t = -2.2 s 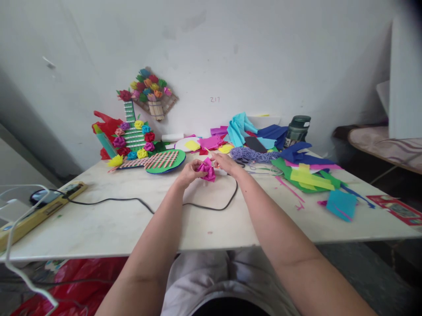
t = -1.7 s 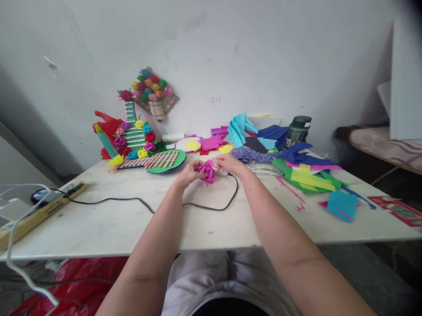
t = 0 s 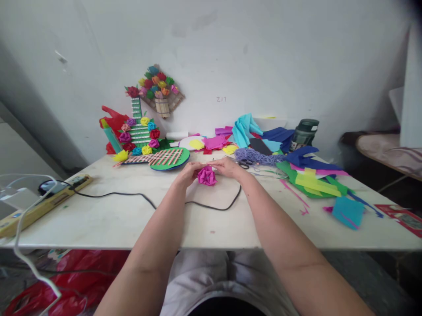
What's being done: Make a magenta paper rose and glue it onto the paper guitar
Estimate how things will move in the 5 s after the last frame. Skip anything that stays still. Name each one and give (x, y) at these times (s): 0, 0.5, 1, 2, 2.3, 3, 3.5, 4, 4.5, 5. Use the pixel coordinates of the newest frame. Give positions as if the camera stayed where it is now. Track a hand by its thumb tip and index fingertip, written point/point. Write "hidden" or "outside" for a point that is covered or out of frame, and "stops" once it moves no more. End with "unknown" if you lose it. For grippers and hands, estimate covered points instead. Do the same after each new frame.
right hand: (214, 167)/(204, 165) (213, 168)/(205, 165) (211, 167)/(209, 168) (210, 168)/(208, 169) (210, 168)/(209, 168) (213, 170)/(210, 173) (213, 169)/(209, 168) (214, 168)/(209, 166) (214, 168)/(210, 168) (211, 168)/(212, 171)

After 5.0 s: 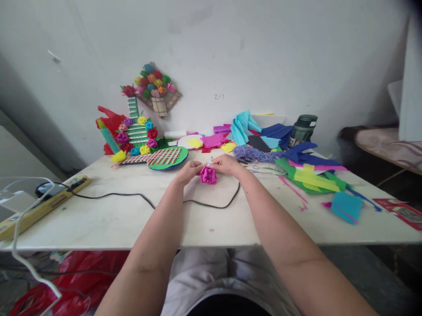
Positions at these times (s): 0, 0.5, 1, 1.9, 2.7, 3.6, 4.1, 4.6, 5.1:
magenta paper rose: (208, 176) (209, 175) (208, 176) (208, 175) (206, 175) (207, 167) (207, 166) stops
left hand: (209, 167)/(203, 171) (210, 169)/(206, 171) (211, 167)/(202, 172) (209, 167)/(206, 170) (208, 169)/(205, 170) (211, 170)/(206, 159) stops
right hand: (209, 167)/(211, 169) (210, 167)/(211, 169) (210, 167)/(212, 171) (211, 167)/(211, 170) (211, 168)/(209, 169) (213, 161)/(209, 161) stops

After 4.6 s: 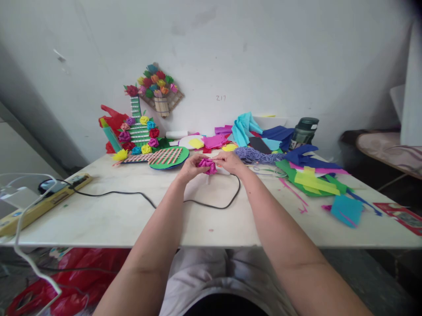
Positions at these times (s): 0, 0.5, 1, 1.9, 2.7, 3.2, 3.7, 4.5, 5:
magenta paper rose: (207, 166) (205, 165) (200, 163) (196, 158) (199, 162) stops
white hot glue gun: (222, 170) (222, 170) (222, 170) (215, 168) (223, 152) (222, 152) (221, 153) (223, 153) (232, 145)
thin wooden stick: (215, 159) (216, 158) (230, 157) hidden hidden hidden hidden hidden hidden
left hand: (211, 169)/(207, 159) (209, 168)/(206, 158) (205, 164)/(201, 156) (200, 160)/(196, 153) (204, 164)/(199, 156) stops
right hand: (214, 161)/(209, 161) (215, 161)/(212, 161) (230, 161)/(230, 165) (219, 173)/(219, 167) (220, 161)/(227, 162) (219, 163)/(226, 163) (219, 163)/(220, 159) (220, 162)/(221, 158) (225, 153)/(230, 155)

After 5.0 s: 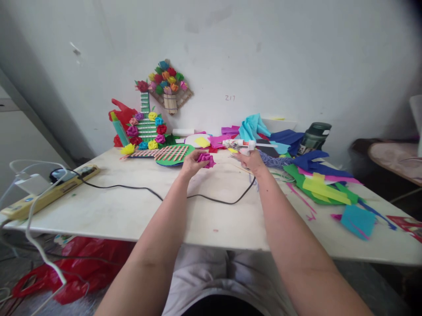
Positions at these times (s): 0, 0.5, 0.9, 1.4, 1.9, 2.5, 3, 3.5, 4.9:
magenta paper rose: (206, 161) (208, 158) (210, 161) (212, 162) stops
white hot glue gun: (242, 146) (226, 163) (230, 168) stops
left hand: (210, 162)/(206, 154) (211, 160)/(206, 151) (213, 163)/(209, 153) (216, 165)/(212, 156) (217, 166)/(214, 157) (219, 167)/(215, 156) (218, 167)/(215, 157) (218, 166)/(214, 158) (214, 164)/(211, 152)
right hand: (233, 153)/(238, 156) (228, 169)/(226, 161) (226, 161)/(225, 160) (219, 157)/(219, 159) (219, 157)/(219, 159) (219, 159)/(220, 160) (218, 161)/(219, 162) (221, 157)/(221, 157) (220, 159)/(219, 153)

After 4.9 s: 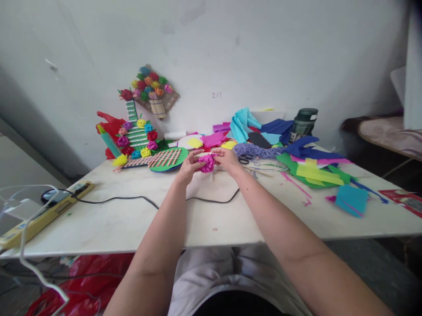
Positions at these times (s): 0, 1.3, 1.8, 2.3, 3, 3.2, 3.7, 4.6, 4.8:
thin wooden stick: hidden hidden hidden hidden (232, 155) (229, 154) (221, 145) (214, 158) (213, 158)
left hand: (206, 163)/(203, 152) (211, 169)/(210, 160) (207, 162)/(200, 157) (206, 162)/(201, 156) (207, 165)/(204, 158) (207, 167)/(205, 159) (208, 169)/(207, 162) stops
right hand: (213, 158)/(210, 152) (211, 155)/(215, 160) (220, 164)/(218, 164) (235, 161)/(233, 158) (239, 160)/(240, 159) (235, 152)/(235, 155) (226, 150)/(225, 155) (214, 159)/(212, 162) (214, 160)/(211, 162)

